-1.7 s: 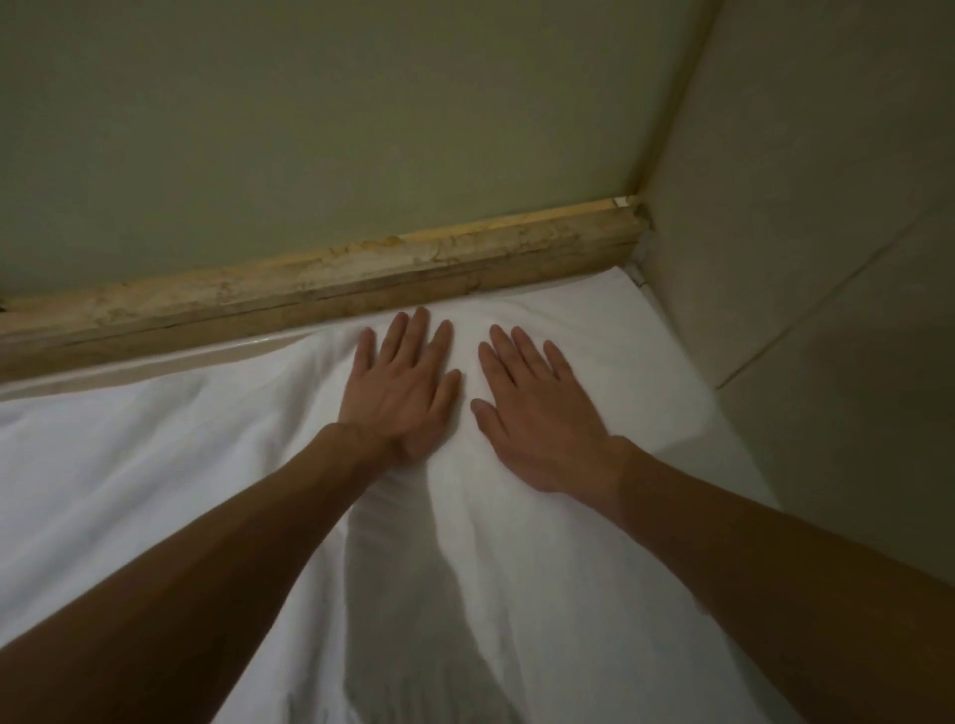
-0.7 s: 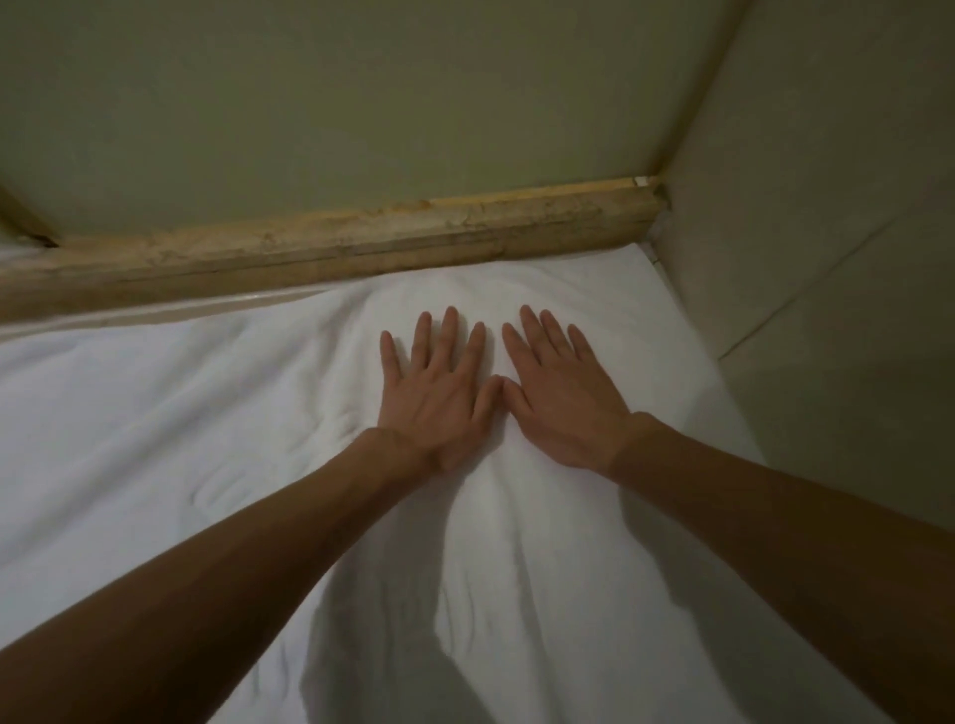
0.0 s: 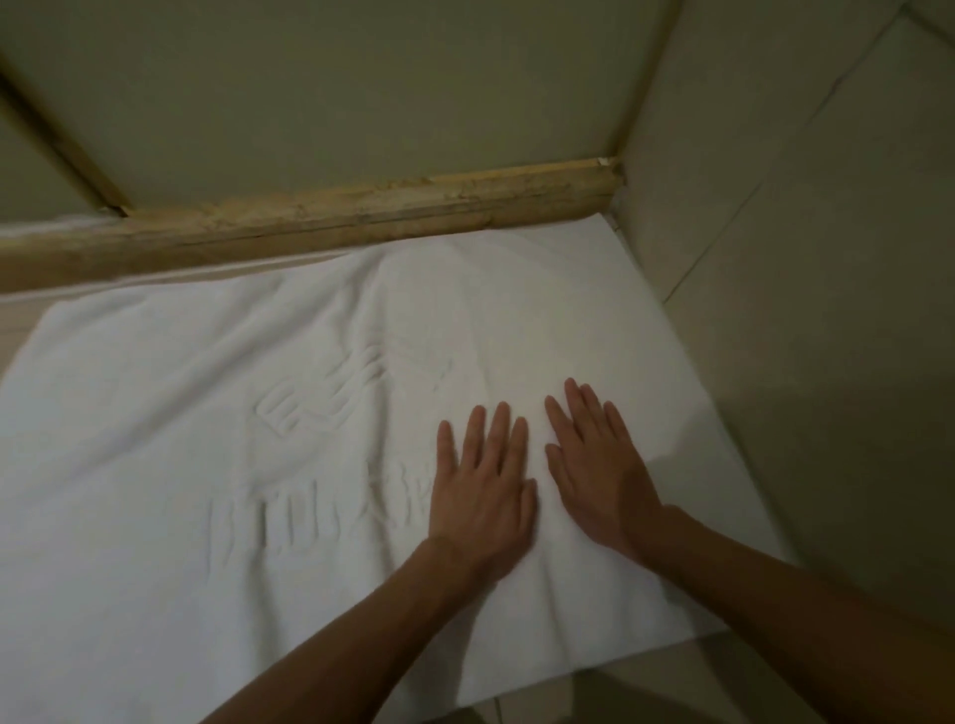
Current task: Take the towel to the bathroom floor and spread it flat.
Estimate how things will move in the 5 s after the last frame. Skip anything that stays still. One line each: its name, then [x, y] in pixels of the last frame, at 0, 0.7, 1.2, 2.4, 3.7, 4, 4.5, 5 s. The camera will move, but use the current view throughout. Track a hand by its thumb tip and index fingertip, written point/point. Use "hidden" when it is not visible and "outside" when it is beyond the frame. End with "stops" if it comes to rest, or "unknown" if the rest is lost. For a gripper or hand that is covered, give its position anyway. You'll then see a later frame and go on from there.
white embossed bath towel: [355, 440] [352, 450] [362, 454] [369, 432] [373, 428] [373, 429] [374, 424] [373, 433]
left hand: [533, 472]/[517, 411] [556, 562]/[530, 485] [460, 596]/[439, 514] [403, 324]/[372, 278] [312, 315]/[278, 268] [305, 311]/[272, 271] [358, 307]/[326, 259] [517, 313]/[501, 262]
right hand: [550, 443]/[552, 393] [541, 513]/[537, 452] [541, 529]/[538, 467] [434, 347]/[438, 300] [412, 327]/[415, 283] [418, 327]/[422, 284] [409, 321]/[412, 279] [551, 264]/[564, 234]

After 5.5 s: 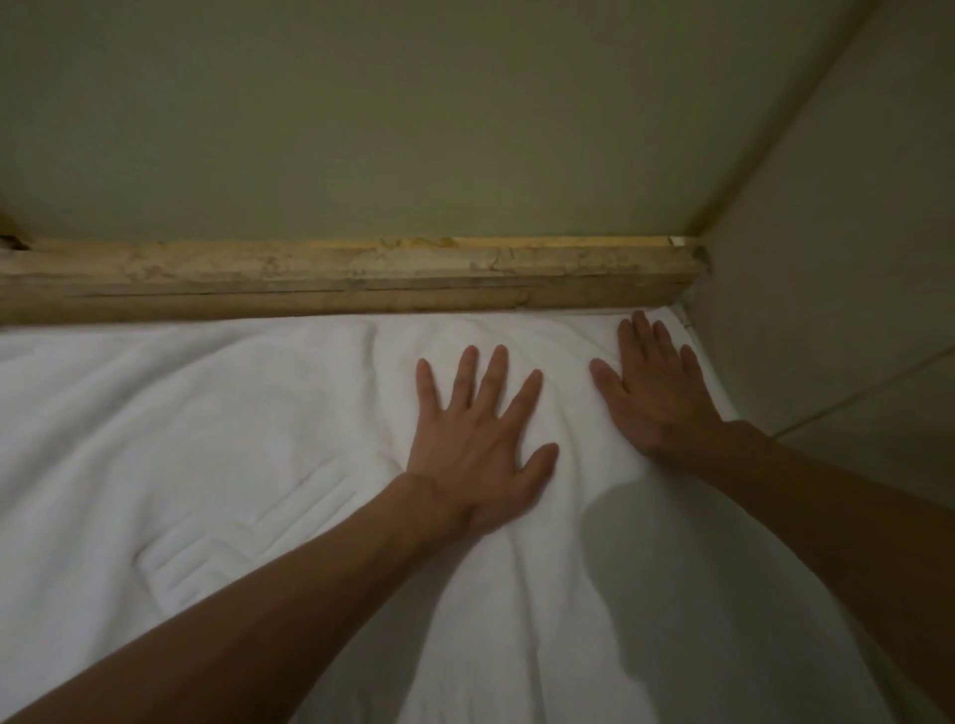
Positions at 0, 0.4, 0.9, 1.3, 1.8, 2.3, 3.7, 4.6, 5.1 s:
left hand: [555, 442]/[538, 360] [549, 446]/[536, 363] [414, 405]/[403, 337] [362, 396]/[346, 328] [243, 406]/[218, 334] [210, 405]/[180, 333] [115, 363]/[54, 320] [33, 373]/outside [11, 380]/outside
right hand: [597, 362]/[624, 319] [597, 356]/[638, 317] [405, 389]/[408, 332] [384, 398]/[400, 339] [367, 401]/[388, 338] [241, 451]/[262, 377] stops

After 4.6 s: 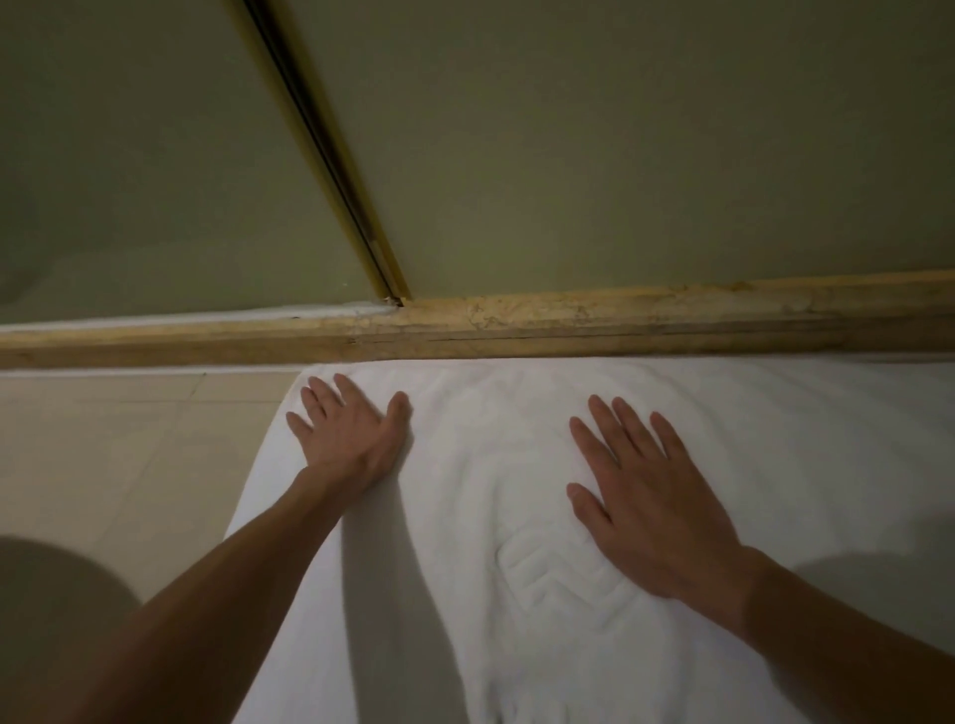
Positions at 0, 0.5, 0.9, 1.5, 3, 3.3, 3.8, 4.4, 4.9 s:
white embossed bath towel: [634, 612] [641, 623] [645, 631] [657, 651] [663, 661] [660, 700] outside outside [656, 723]
left hand: [399, 396]/[336, 372] [393, 401]/[342, 384] [458, 428]/[419, 372] [609, 618]/[563, 511] [277, 672]/[243, 591] outside/[297, 610] outside outside outside
right hand: [576, 480]/[574, 413] [577, 482]/[575, 415] [579, 482]/[579, 417] [685, 616]/[701, 520] [638, 703]/[658, 600] outside/[629, 654] outside outside outside

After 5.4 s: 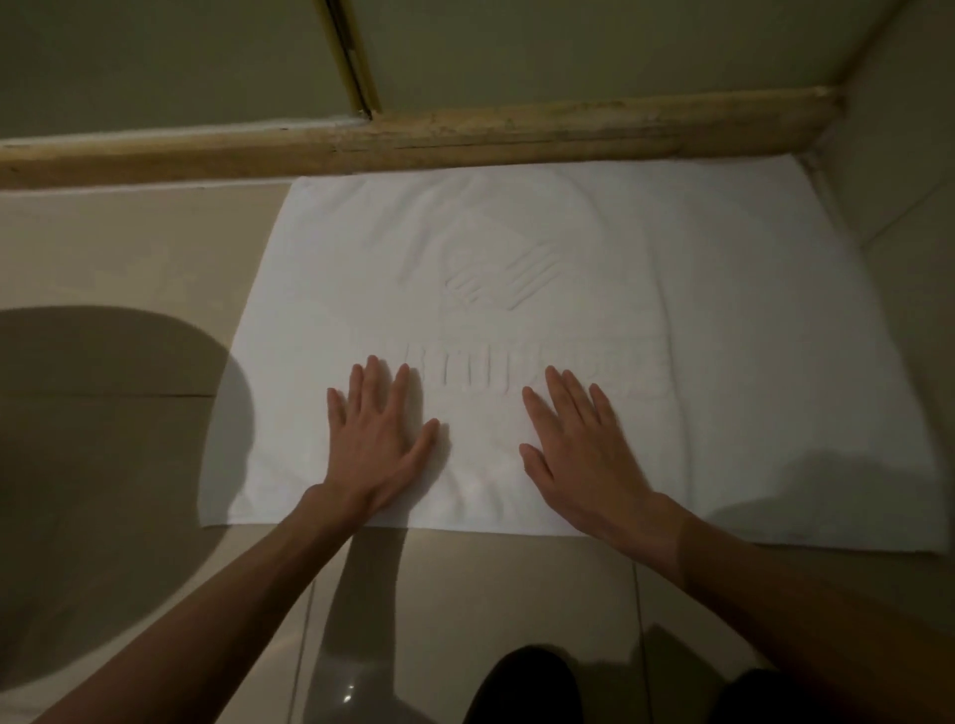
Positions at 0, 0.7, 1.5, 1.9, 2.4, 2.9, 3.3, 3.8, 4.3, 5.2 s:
white embossed bath towel: [537, 321] [547, 326] [552, 326] [545, 318] [540, 316] [529, 321] [526, 319] [540, 315] [543, 310] [515, 307]
left hand: [439, 420]/[407, 362] [707, 450]/[693, 382] [762, 455]/[752, 377] [721, 379]/[709, 314] [702, 310]/[692, 253] [701, 286]/[684, 230] [694, 262]/[676, 211] [723, 234]/[717, 182] [739, 224]/[732, 170] [687, 211]/[670, 165]
right hand: [524, 442]/[531, 387] [716, 437]/[730, 389] [790, 425]/[808, 378] [785, 385]/[809, 340] [742, 319]/[760, 276] [734, 297]/[757, 255] [738, 272]/[756, 231] [740, 211]/[755, 175] [738, 203]/[760, 167] [703, 207]/[721, 166]

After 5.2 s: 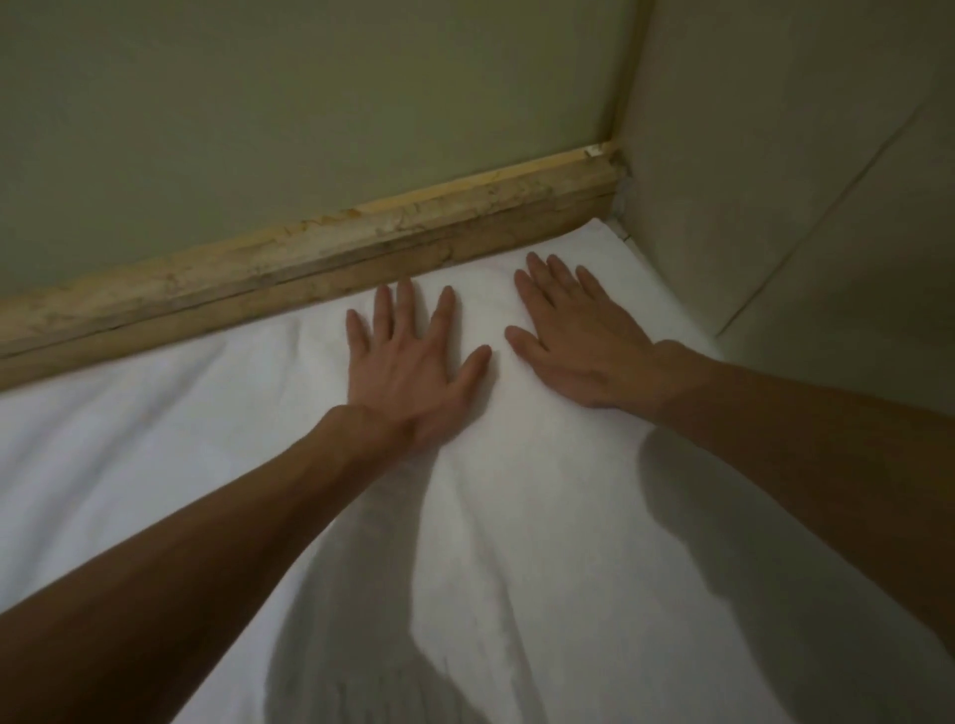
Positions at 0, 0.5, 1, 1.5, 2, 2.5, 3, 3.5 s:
white embossed bath towel: [254, 590] [243, 595] [284, 601] [298, 597] [277, 621] [274, 637] [232, 679] [225, 681]
left hand: [487, 348]/[450, 281] [451, 358]/[409, 292] [410, 370]/[373, 302] [318, 395]/[283, 330] [209, 436]/[162, 380] [140, 710]/[104, 598] outside outside
right hand: [512, 327]/[520, 265] [483, 336]/[494, 269] [453, 346]/[461, 276] [374, 395]/[382, 322] [349, 410]/[360, 339] [383, 610]/[402, 497] outside/[282, 654] outside/[275, 679]

